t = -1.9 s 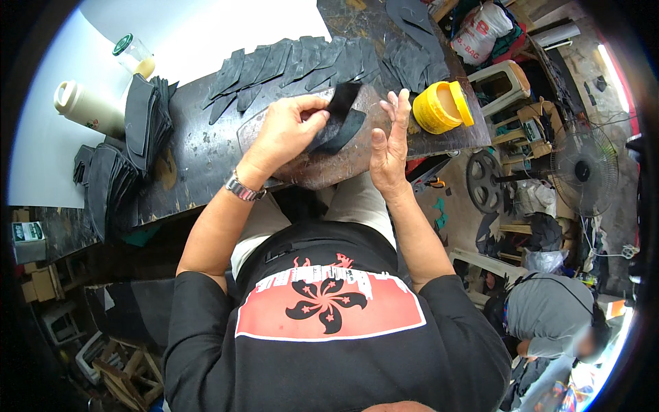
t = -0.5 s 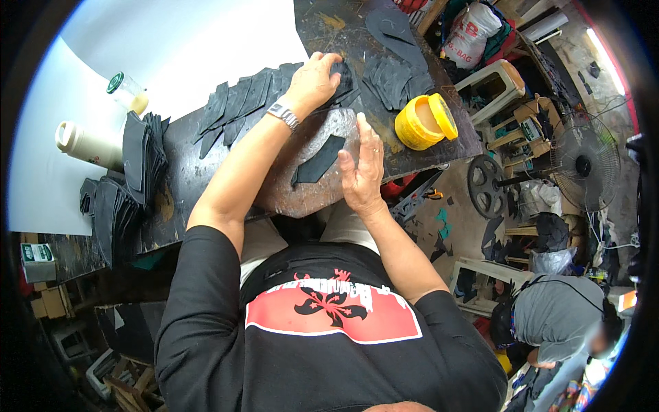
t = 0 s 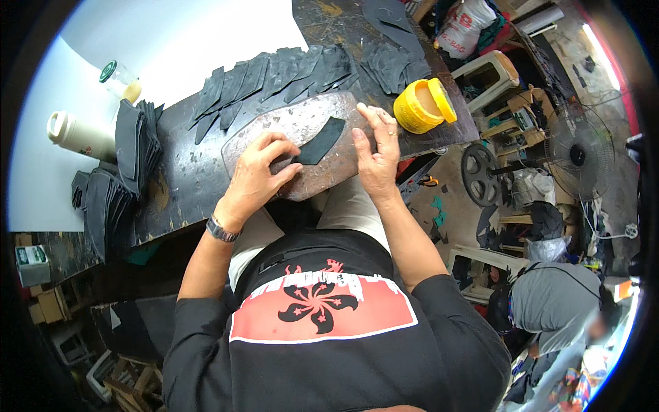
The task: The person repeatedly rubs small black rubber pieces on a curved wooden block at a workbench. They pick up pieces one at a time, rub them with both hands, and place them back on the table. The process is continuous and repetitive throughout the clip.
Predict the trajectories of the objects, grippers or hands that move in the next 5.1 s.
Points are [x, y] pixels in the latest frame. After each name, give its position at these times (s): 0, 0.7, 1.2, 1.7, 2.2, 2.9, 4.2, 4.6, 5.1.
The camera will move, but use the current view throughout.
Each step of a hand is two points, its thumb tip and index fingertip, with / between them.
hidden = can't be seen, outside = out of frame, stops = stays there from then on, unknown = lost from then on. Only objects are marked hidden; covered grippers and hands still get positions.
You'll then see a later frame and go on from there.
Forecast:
black rubber piece: [319, 143] [317, 144] [315, 145] [312, 147] [313, 148] [305, 153] [313, 148] stops
left hand: [297, 168]/[295, 154] [287, 164]/[288, 153] [286, 164]/[288, 153] [287, 164]/[288, 153] [284, 165]/[285, 155] [283, 165]/[283, 158] [289, 155]/[285, 150] [286, 161]/[285, 149] [282, 160]/[291, 143]
right hand: [353, 131]/[361, 108] [412, 124]/[433, 108] [366, 141]/[358, 128] [319, 171]/[333, 130] [330, 151]/[333, 115] [309, 180]/[307, 141] [312, 194]/[305, 163] [332, 147]/[344, 119] [331, 139]/[331, 119]

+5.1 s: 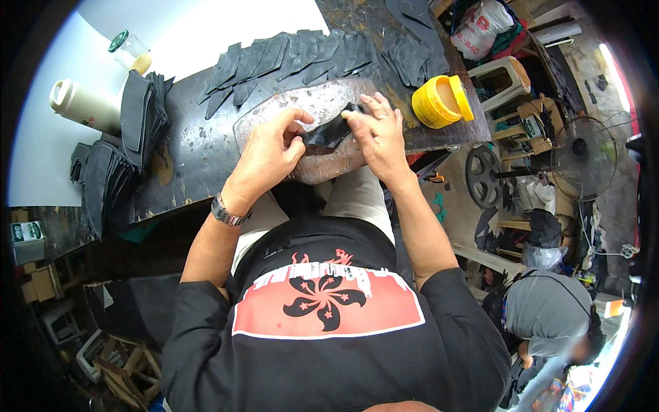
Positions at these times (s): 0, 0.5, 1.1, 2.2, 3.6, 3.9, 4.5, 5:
black rubber piece: [329, 132] [343, 33] [347, 50] stops
left hand: [296, 142]/[307, 125] [324, 35]/[334, 26] [322, 56]/[326, 51] [291, 111]/[282, 111] [183, 129]/[211, 110] [173, 138]/[202, 110] [191, 126]/[225, 102] [194, 127]/[230, 101]
right hand: [348, 124]/[349, 105] [373, 101]/[396, 79] [373, 104]/[399, 83] [368, 106]/[392, 79] [276, 183]/[257, 146] [268, 187]/[249, 148] [277, 193]/[262, 150] [310, 150]/[310, 105]

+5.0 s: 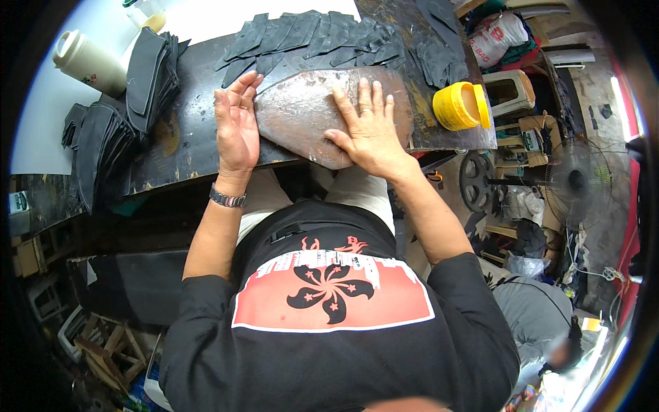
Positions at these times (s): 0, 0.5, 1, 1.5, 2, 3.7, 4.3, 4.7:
left hand: [210, 94]/[250, 72] [192, 100]/[224, 74] [202, 96]/[233, 76] [197, 97]/[233, 76] [198, 93]/[238, 73] [206, 95]/[239, 78] [201, 96]/[229, 78] [169, 137]/[187, 121]
right hand: [327, 134]/[334, 88] [295, 157]/[297, 102] [338, 115]/[348, 70] [311, 199]/[290, 141] [278, 137]/[280, 85] [320, 113]/[338, 70] [299, 119]/[313, 70] [284, 146]/[277, 98]

